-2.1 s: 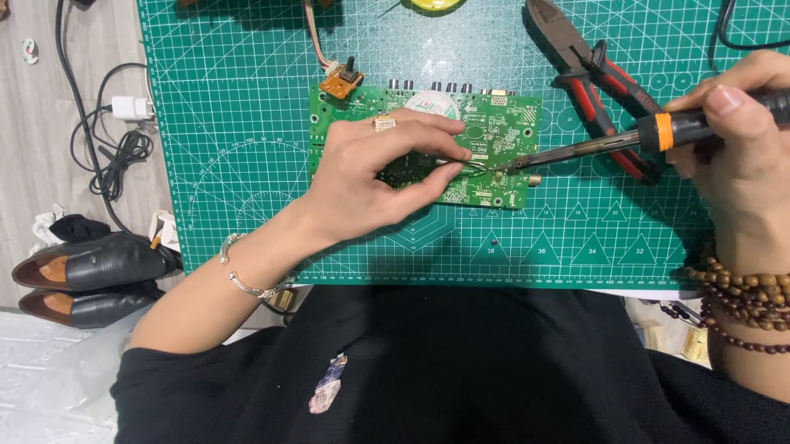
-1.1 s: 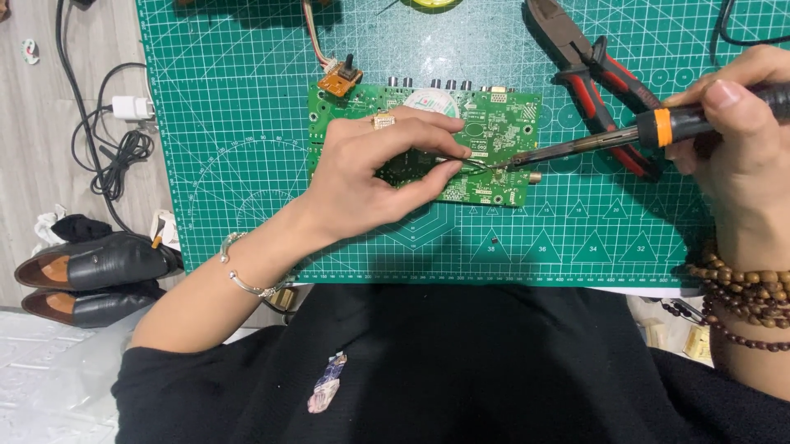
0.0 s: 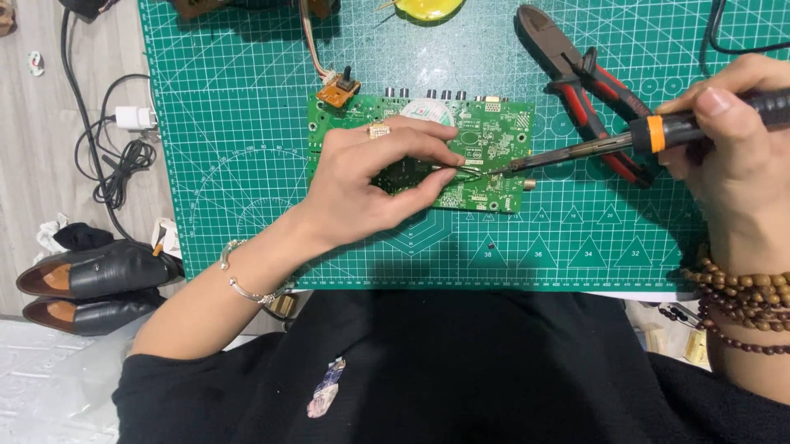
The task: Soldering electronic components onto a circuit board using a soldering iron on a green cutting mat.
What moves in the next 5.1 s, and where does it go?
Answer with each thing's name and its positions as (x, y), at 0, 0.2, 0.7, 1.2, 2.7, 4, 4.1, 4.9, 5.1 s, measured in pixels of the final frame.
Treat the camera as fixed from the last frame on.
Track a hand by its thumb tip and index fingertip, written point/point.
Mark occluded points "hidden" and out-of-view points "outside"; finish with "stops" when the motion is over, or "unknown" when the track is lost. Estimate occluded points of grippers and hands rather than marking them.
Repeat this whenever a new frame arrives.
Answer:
black tweezers: (437, 162) (439, 167) (439, 166) (439, 167) (440, 169) (449, 161) (438, 164) (403, 138) (416, 170)
left hand: (446, 179)/(451, 161) (449, 182)/(454, 165) (448, 184)/(454, 165) (452, 184)/(455, 167) (446, 185)/(455, 166) (450, 180)/(462, 158) (444, 178)/(452, 161) (408, 155)/(408, 126) (414, 180)/(426, 123)
right hand: (712, 93)/(698, 105) (718, 90)/(705, 94) (716, 90)/(702, 92) (711, 91)/(702, 92) (692, 95)/(677, 114) (699, 89)/(672, 105) (702, 89)/(676, 110) (712, 93)/(693, 113) (713, 89)/(696, 109)

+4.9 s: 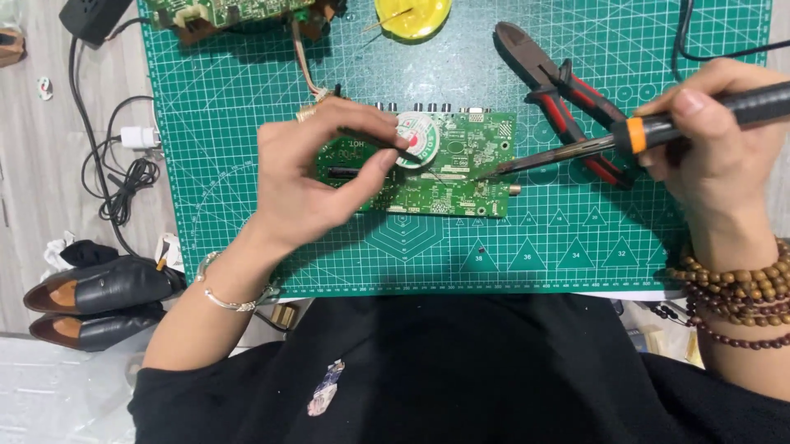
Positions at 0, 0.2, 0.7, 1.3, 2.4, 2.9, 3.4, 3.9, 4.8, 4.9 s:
black and orange soldering iron: (634, 134) (633, 135) (627, 134) (628, 132) (641, 127) (640, 127) (510, 251) (513, 235) (640, 125) (640, 126)
black tweezers: (385, 144) (398, 173) (399, 215) (397, 241) stops
solder wire spool with green and white label: (413, 138) (413, 138) (413, 138) (421, 135) (430, 149) (432, 156) (384, 275) (367, 280) (426, 182) (427, 179)
left hand: (391, 160)/(390, 133) (398, 184)/(406, 129) (410, 219)/(394, 201) (411, 166)/(448, 124) (436, 154)/(444, 153) (436, 150)/(443, 162) (405, 286)/(404, 267) (390, 288)/(381, 260) (444, 165)/(436, 154) (446, 162)/(436, 151)
right hand: (679, 93)/(665, 113) (680, 90)/(667, 109) (671, 91)/(661, 114) (668, 90)/(664, 110) (690, 83)/(680, 91) (689, 85)/(683, 90) (524, 225)/(524, 240) (530, 217)/(529, 225) (688, 76)/(674, 98) (688, 79)/(677, 101)

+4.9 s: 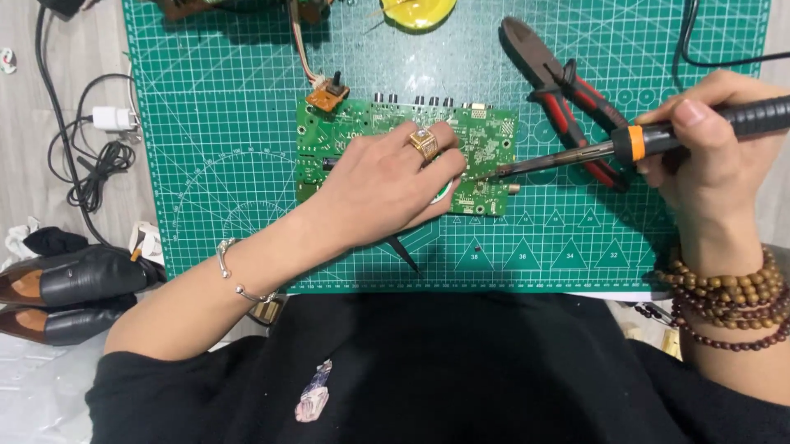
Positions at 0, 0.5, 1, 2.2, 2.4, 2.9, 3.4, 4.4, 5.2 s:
solder wire spool with green and white label: (434, 186) (438, 183) (439, 181) (439, 181) (437, 180) (425, 171) stops
left hand: (453, 170)/(446, 158) (453, 167)/(448, 156) (455, 165)/(448, 154) (455, 162)/(451, 154) (453, 162)/(448, 151) (442, 158)/(437, 144) (440, 159)/(432, 145) stops
right hand: (683, 102)/(670, 121) (680, 101)/(664, 117) (689, 99)/(679, 110) (677, 99)/(659, 118) (680, 98)/(663, 115) (680, 104)/(667, 115) (684, 103)/(676, 112) stops

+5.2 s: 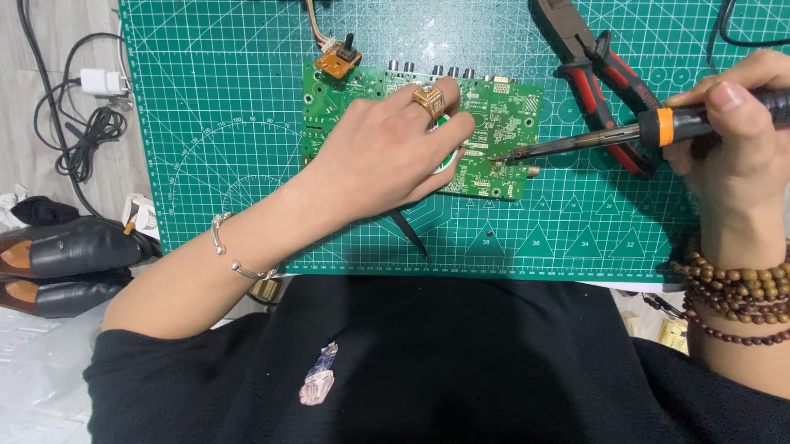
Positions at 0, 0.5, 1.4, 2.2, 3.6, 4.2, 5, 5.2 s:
solder wire spool with green and white label: (442, 148) (442, 145) (420, 127) stops
left hand: (451, 142)/(448, 124) (450, 140)/(451, 121) (476, 199)/(497, 171) (461, 192)/(501, 163) stops

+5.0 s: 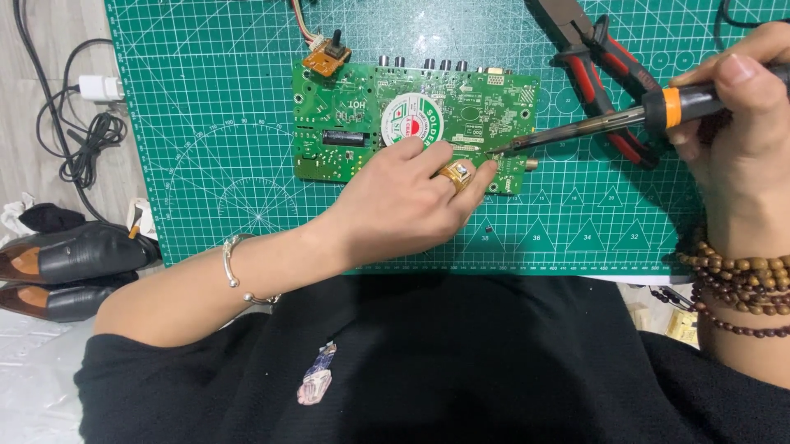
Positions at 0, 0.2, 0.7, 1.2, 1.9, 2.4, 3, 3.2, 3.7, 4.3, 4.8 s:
black and orange soldering iron: (670, 107) (668, 107) (665, 107) (662, 107) (681, 105) (689, 103) (740, 150) (781, 127) outside outside outside
left hand: (459, 187)/(494, 155) (459, 189)/(495, 157) (461, 189)/(495, 157) (460, 188)/(494, 157) (461, 188)/(494, 157) (468, 187)/(477, 163) (474, 211)/(487, 170) (481, 209)/(494, 156) (424, 128)/(420, 75) (431, 139)/(428, 86) (433, 137)/(430, 86)
right hand: (736, 63)/(713, 73) (736, 60)/(711, 73) (730, 65)/(712, 71) (729, 63)/(711, 71) (747, 60)/(714, 74) (762, 57)/(740, 73) outside/(787, 131) outside outside outside outside

